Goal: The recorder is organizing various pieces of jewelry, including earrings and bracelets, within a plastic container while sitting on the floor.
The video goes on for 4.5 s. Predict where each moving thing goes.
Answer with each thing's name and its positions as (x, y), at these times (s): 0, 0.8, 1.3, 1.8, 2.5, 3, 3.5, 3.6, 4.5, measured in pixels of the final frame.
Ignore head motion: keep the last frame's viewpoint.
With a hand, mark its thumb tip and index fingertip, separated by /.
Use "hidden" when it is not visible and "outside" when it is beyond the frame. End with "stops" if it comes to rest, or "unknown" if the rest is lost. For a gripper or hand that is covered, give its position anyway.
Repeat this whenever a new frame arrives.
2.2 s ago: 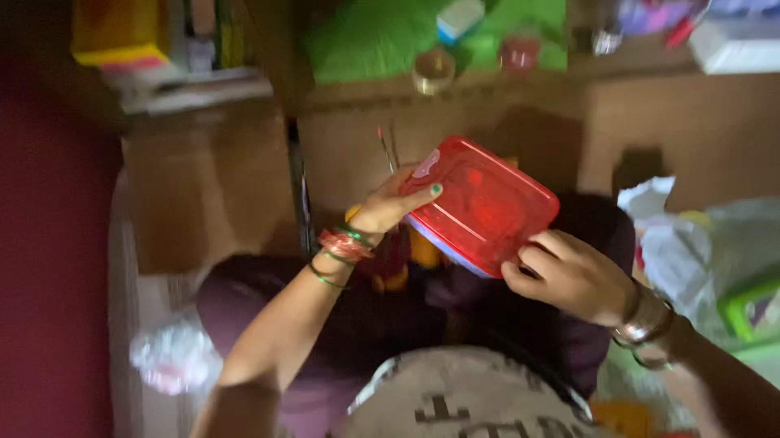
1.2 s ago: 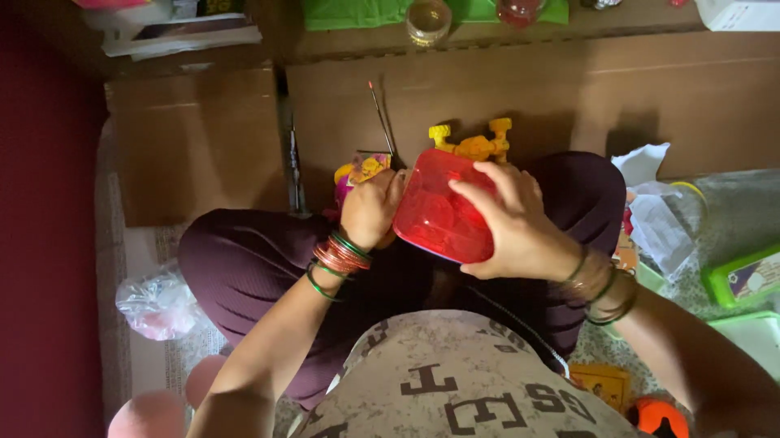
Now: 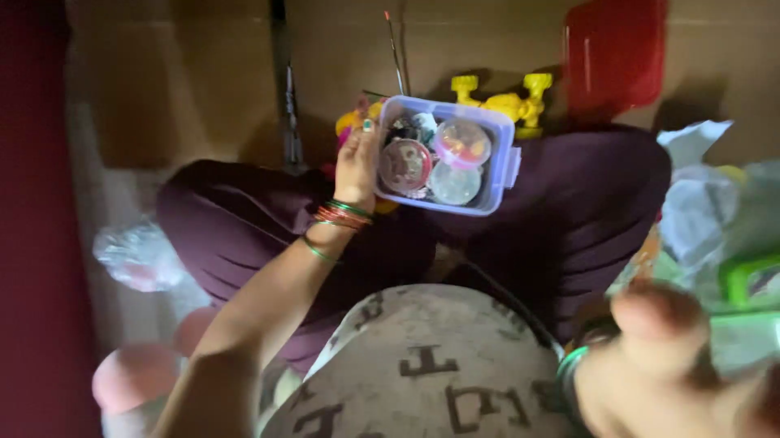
translucent purple jewelry box: (444, 156) (439, 162) (431, 173) (415, 102) (399, 100) (411, 100) (413, 102) (411, 99) (418, 85)
small clear jar of silver trinkets: (405, 165) (400, 175) (465, 73) (502, 79) (550, 88) stops
small pink round jar: (462, 144) (462, 144) (462, 144) (462, 144) (411, 39) outside stops
small round jar with frosted lid: (455, 183) (455, 183) (455, 183) (455, 183) (455, 183) (455, 183) outside outside outside
left hand: (371, 129)/(383, 118) (368, 139)/(385, 129) (364, 147)/(372, 134) (330, 84)/(350, 91) (325, 88)/(344, 76) (328, 94)/(345, 82) (336, 90)/(350, 78) (338, 89)/(351, 74) (330, 77)/(350, 60)

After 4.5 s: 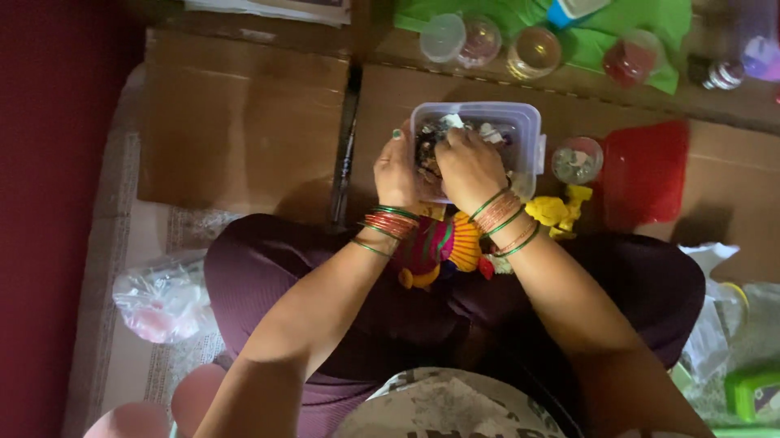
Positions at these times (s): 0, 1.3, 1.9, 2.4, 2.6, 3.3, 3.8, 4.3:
translucent purple jewelry box: (475, 151) (485, 154) (475, 161) (490, 167) stops
black necklace with gold pendant: hidden hidden (468, 171) (455, 156) (452, 156) (506, 165) (529, 119) (504, 137)
left hand: (397, 132)/(415, 120) (405, 136)/(420, 125) (410, 139)/(418, 138) (458, 168)/(460, 153) (444, 154)/(445, 148) (576, 179)/(610, 153) (723, 106)/outside (526, 125)/(572, 107)
right hand: (447, 174)/(445, 158) (451, 182)/(447, 176) (476, 174)/(473, 167) (489, 166)/(486, 148) (509, 160)/(498, 149) (489, 190)/(495, 156) (503, 171)/(505, 146) (530, 153)/(524, 141)

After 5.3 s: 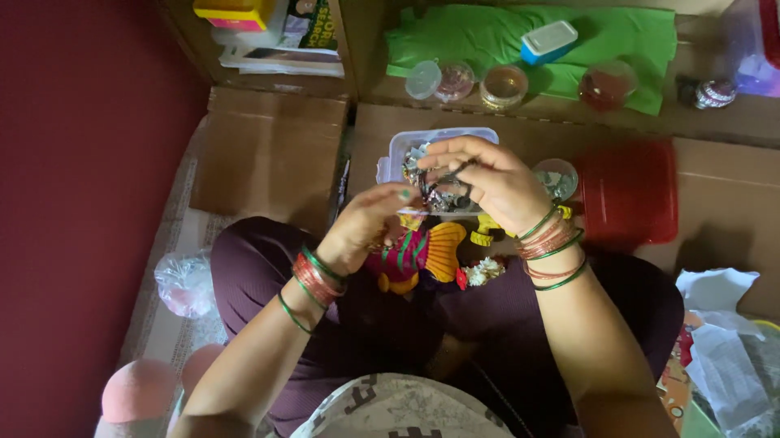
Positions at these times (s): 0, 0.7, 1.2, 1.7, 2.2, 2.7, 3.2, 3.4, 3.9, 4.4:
black necklace with gold pendant: (436, 185) (419, 195) (414, 190) (417, 191) (423, 182) (428, 190) (426, 198) (399, 185) (397, 23) (379, 92)
silver dangling earrings on white card: hidden hidden hidden hidden hidden hidden hidden (480, 189) (534, 161) (470, 156)
left hand: (400, 192)/(414, 197) (407, 189)/(414, 190) (409, 193)/(414, 193) (408, 195)/(412, 190) (409, 194)/(413, 180) (419, 195)/(423, 183) (414, 187)/(414, 191) (392, 169)/(397, 174) (397, 37)/(387, 15) (452, 149)/(457, 118)
right hand: (464, 159)/(438, 149) (442, 175)/(445, 157) (432, 186)/(432, 178) (429, 186)/(433, 183) (438, 182)/(445, 177) (442, 185)/(450, 179) (472, 176)/(470, 174) (500, 164)/(496, 167) (552, 136)/(549, 139) (488, 146)/(487, 146)

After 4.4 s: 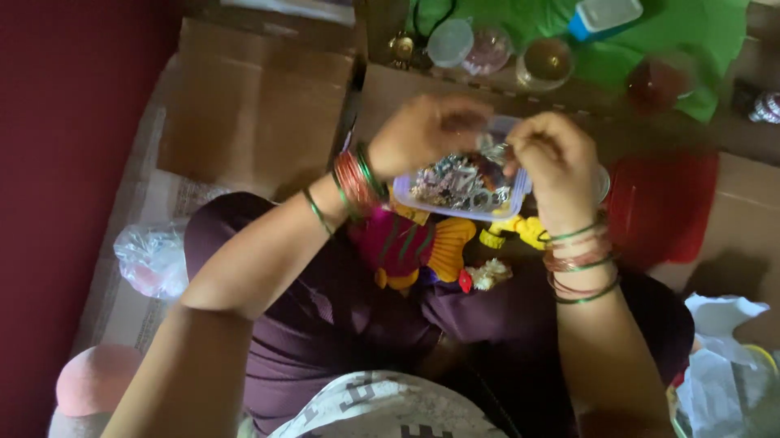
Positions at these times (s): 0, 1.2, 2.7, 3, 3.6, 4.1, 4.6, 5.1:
silver dangling earrings on white card: (497, 148) (510, 182) (479, 206) (497, 198) (464, 166) (436, 119) (432, 131) (446, 147)
multicolored woven square earrings: (490, 174) (490, 174) (490, 174) (490, 174) (490, 174) (500, 187) (507, 197) (533, 176)
left hand: (477, 136)/(487, 102) (424, 122)/(423, 123) (465, 199)/(464, 191) (484, 199)/(478, 163) (470, 154)/(490, 145) (431, 111)/(448, 109) (433, 116)/(455, 117) (449, 129)/(466, 133)
right hand: (519, 141)/(518, 140) (538, 174)/(524, 159) (526, 197)/(518, 184) (526, 188)/(532, 174) (481, 143)/(481, 114) (518, 189)/(521, 180) (521, 190)/(521, 159) (545, 189)/(557, 142)

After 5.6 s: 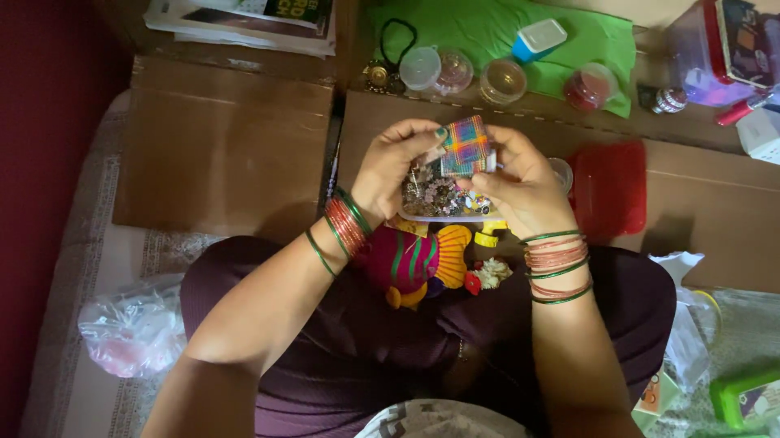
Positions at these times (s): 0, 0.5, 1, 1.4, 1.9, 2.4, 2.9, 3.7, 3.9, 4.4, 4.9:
silver dangling earrings on white card: (425, 167) (424, 163) (425, 175) (433, 178) (434, 160) (442, 175) (441, 172) (436, 147) (445, 148) (461, 191) (457, 149)
multicolored woven square earrings: (466, 146) (461, 136) (482, 140) (491, 141) (499, 151) (497, 155) (507, 154) (506, 146) (508, 146) (499, 137) (477, 141)
left hand: (438, 136)/(440, 130) (431, 130)/(434, 128) (447, 145)/(450, 135) (450, 156)/(453, 150) (446, 131)/(448, 122) (461, 150)/(464, 146) (457, 145)/(461, 138) (422, 129)/(428, 111) (442, 140)/(445, 117) (471, 171)/(477, 158) (455, 143)/(456, 126)
right hand: (479, 174)/(482, 133) (491, 159)/(483, 143) (496, 146)/(498, 133) (507, 148)/(515, 131) (497, 167)/(504, 141) (525, 150)/(522, 141) (541, 159)/(546, 140) (521, 150)/(538, 122) (519, 150)/(528, 126) (508, 146)/(516, 135) (475, 157)/(483, 128)

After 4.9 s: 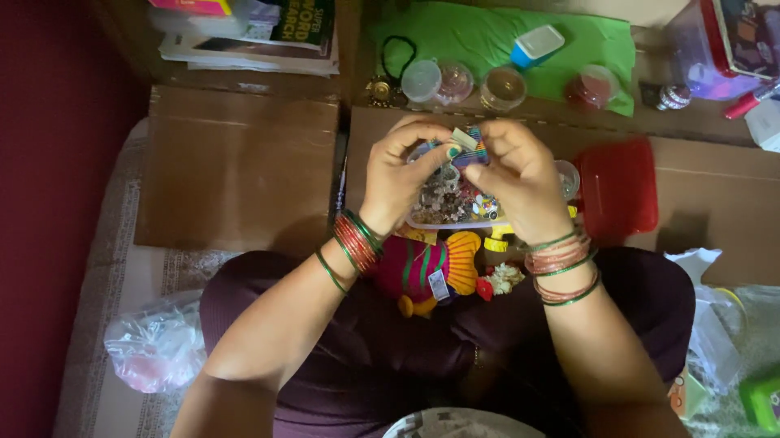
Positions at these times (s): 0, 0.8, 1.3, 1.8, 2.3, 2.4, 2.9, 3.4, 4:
silver dangling earrings on white card: (455, 158) (316, 141) (288, 125) stops
multicolored woven square earrings: (470, 150) (329, 127) hidden hidden hidden hidden hidden hidden hidden
colorful beaded bracelet: hidden hidden hidden hidden (467, 189) (468, 184) (449, 177) (450, 170) (462, 185)
left hand: (450, 153)/(449, 136) (214, 84)/(214, 69) (246, 97)/(252, 89) (337, 100)/(343, 93) (412, 141)/(415, 118) (438, 165)/(445, 133) (441, 167)/(446, 161) (426, 155)/(436, 155) (439, 172)/(444, 165)
right hand: (469, 165)/(475, 136) (320, 119)/(325, 101) (323, 110)/(326, 82) (464, 187)/(464, 184) (474, 181)/(472, 177) (473, 177)/(468, 173) (459, 170)/(468, 138) (479, 167)/(483, 134) (483, 168)/(471, 157)

